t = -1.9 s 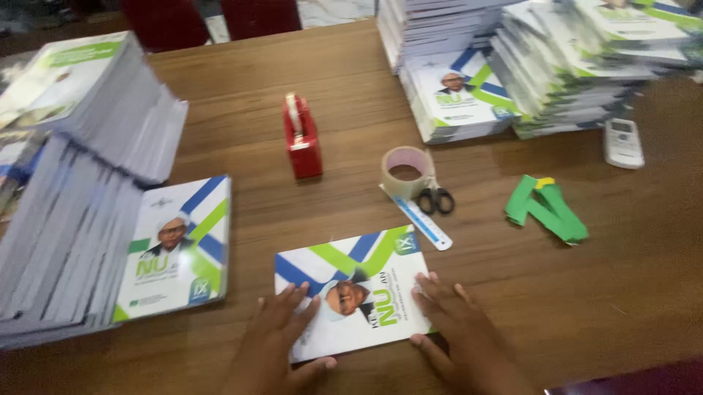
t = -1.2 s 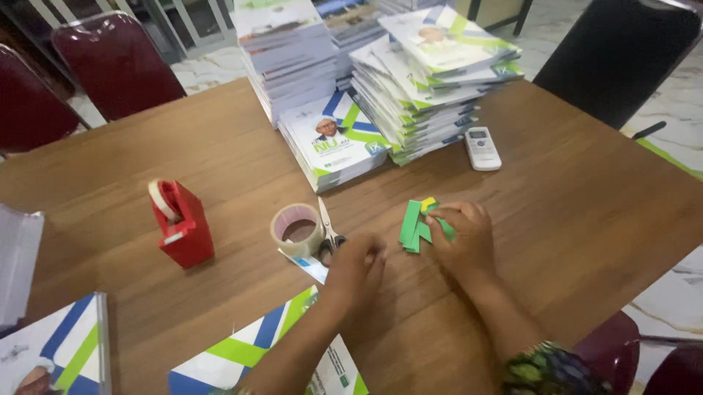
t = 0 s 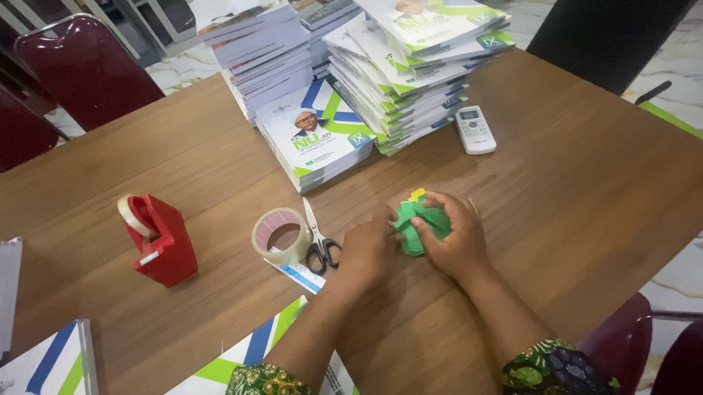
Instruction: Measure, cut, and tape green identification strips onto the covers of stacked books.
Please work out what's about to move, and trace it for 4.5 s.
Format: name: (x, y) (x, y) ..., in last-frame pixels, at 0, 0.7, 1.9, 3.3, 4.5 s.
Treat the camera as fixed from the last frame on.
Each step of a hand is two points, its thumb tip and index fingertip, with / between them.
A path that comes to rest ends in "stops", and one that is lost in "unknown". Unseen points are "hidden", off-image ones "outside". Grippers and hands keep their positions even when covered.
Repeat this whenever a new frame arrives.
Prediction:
single green paper strip: (402, 223) (386, 270) (225, 348) (214, 375) (207, 377)
black-handled scissors: (319, 241) (319, 241) (342, 224) (266, 346) (271, 338)
left hand: (395, 239)/(393, 222) (366, 285)/(366, 284) (199, 367)/(206, 365) (189, 390)/(189, 390) (180, 383)/(191, 383)
right hand: (414, 218)/(426, 195) (398, 260)/(395, 260) (332, 249)/(345, 242) outside/(263, 357) (260, 394)/(280, 348)

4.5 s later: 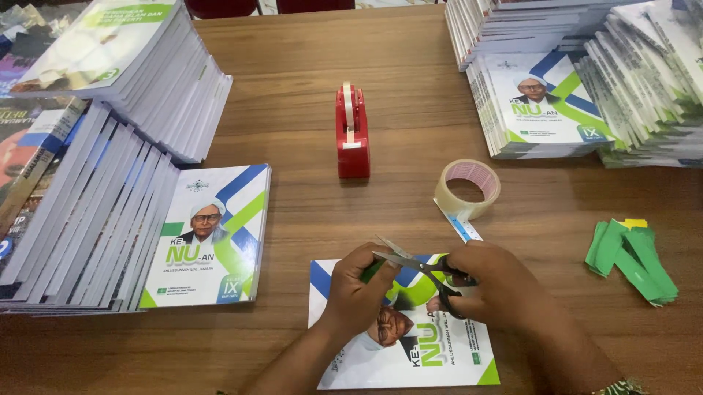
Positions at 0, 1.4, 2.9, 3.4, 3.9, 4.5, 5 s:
single green paper strip: (376, 269) (396, 261) (411, 335) (419, 344) (426, 351) stops
black-handled scissors: (427, 270) (535, 189) (523, 211) stops
blue and white ruler: (464, 228) (464, 228) (476, 223) (525, 318) (556, 376) outside outside
left hand: (394, 261)/(400, 266) (391, 256)/(397, 243) (422, 381)/(406, 322) outside/(441, 376) (530, 377)/(547, 356) outside/(545, 376) outside/(554, 385)
right hand: (429, 310)/(464, 284) (510, 219)/(545, 187) (489, 239)/(496, 227) (543, 351)/(549, 350) outside/(573, 382) outside outside

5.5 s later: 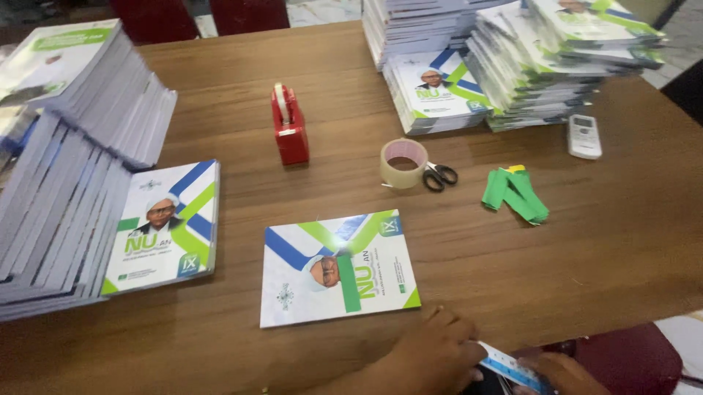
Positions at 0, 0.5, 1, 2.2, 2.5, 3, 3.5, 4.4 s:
single green paper strip: (348, 283) (345, 290) (341, 318) (343, 320) (343, 320) (341, 320) stops
blue and white ruler: (509, 368) (448, 335) (400, 315) (396, 314) stops
left hand: (476, 380)/(474, 361) (353, 316)/(348, 274) (349, 356)/(344, 302) (343, 338)/(338, 301) (344, 340)/(339, 302) (342, 340)/(337, 303) (338, 340)/(335, 305) (337, 348)/(335, 307)
right hand: (520, 382)/(511, 368) (480, 352)/(467, 320) (424, 324)/(415, 296) (428, 319)/(423, 295) stops

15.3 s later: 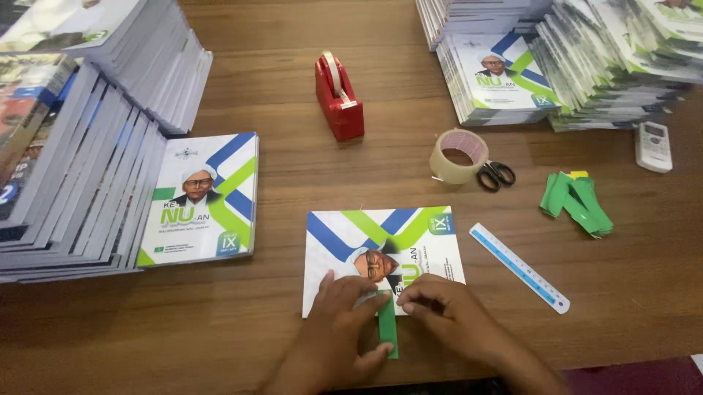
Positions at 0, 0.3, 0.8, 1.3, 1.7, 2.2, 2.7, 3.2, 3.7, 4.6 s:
white, green and blue NU book: (383, 260) (383, 260) (383, 260) (383, 260) (383, 260) (383, 260) (384, 258) (380, 209) (376, 199) (376, 199)
single green paper strip: (388, 325) (388, 328) (388, 327) (387, 326) (388, 326) (389, 325) (389, 321) (383, 260) stops
roll of clear packing tape: (459, 157) (459, 157) (459, 157) (459, 157) (459, 157) (459, 157) (459, 157) (459, 157) (451, 141) (371, 208)
left hand: (389, 351)/(389, 300) (389, 355)/(396, 300) (389, 352)/(388, 303) (388, 353)/(389, 302) (390, 351)/(391, 300) (389, 352)/(391, 302) (360, 319)/(363, 282) (357, 257)/(358, 222) (381, 224)/(386, 199) (374, 243)/(345, 171)
right hand: (405, 305)/(397, 307) (403, 302)/(392, 303) (400, 306)/(393, 285) (400, 308)/(396, 284) (394, 308)/(393, 280) (396, 308)/(401, 279) (437, 314)/(433, 285) (443, 197)/(441, 203) (456, 145)/(456, 130) (387, 233)/(374, 197)

